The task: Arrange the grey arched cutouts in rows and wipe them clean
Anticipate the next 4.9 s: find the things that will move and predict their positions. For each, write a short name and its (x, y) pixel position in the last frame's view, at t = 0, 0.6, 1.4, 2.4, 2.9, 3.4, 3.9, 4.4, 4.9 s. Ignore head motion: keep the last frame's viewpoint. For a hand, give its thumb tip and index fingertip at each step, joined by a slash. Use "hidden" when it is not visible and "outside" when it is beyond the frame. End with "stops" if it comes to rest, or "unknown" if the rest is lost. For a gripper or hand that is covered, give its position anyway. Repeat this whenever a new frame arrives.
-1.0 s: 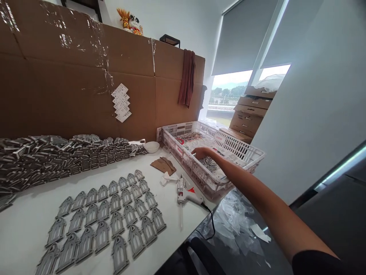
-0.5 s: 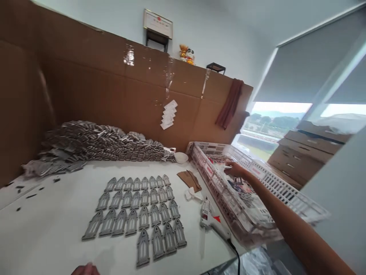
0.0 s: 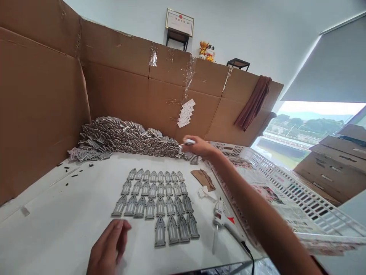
bunch of grey arched cutouts: (189, 143) (81, 222) (62, 231) (68, 231) (69, 232) (100, 241) (109, 247) (88, 239) (88, 240)
grey arched cutout: hidden hidden (125, 254) (142, 243) (149, 235) (151, 231) (151, 227) stops
grey arched cutout: hidden hidden hidden hidden hidden hidden (139, 241) (137, 231) (136, 232)
right hand: (181, 148)/(184, 147) (55, 219)/(68, 214) (123, 270)/(126, 250) (144, 265)/(137, 250) (155, 251)/(145, 242) (153, 252)/(145, 239) (128, 253)/(129, 244) (138, 226)/(137, 219) (142, 225)/(140, 222)

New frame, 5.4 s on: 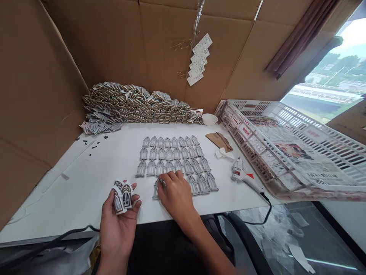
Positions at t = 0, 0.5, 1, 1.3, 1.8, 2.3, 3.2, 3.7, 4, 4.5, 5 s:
bunch of grey arched cutouts: (122, 196) (126, 197) (125, 199) (110, 196) (93, 194) (97, 194) (99, 194) (101, 194) (109, 194) (110, 187) (97, 221)
grey arched cutout: hidden hidden hidden (137, 191) (151, 189) (143, 193) (146, 196) (150, 190) stops
left hand: (116, 193)/(123, 183) (118, 192)/(125, 183) (119, 194)/(128, 184) (104, 191)/(112, 184) (86, 189)/(96, 184) (91, 188)/(100, 183) (93, 188)/(103, 183) (97, 186)/(106, 183) (107, 185)/(111, 185) (114, 189)/(115, 188) (124, 210)/(112, 210)
right hand: (162, 183)/(159, 179) (146, 191)/(145, 185) (128, 201)/(131, 195) (139, 194)/(143, 191) (141, 191)/(152, 187) (141, 191)/(142, 178) (144, 196)/(144, 183) (149, 185)/(153, 170) (126, 192)/(129, 180) (135, 188)/(134, 180) (150, 187)/(150, 179)

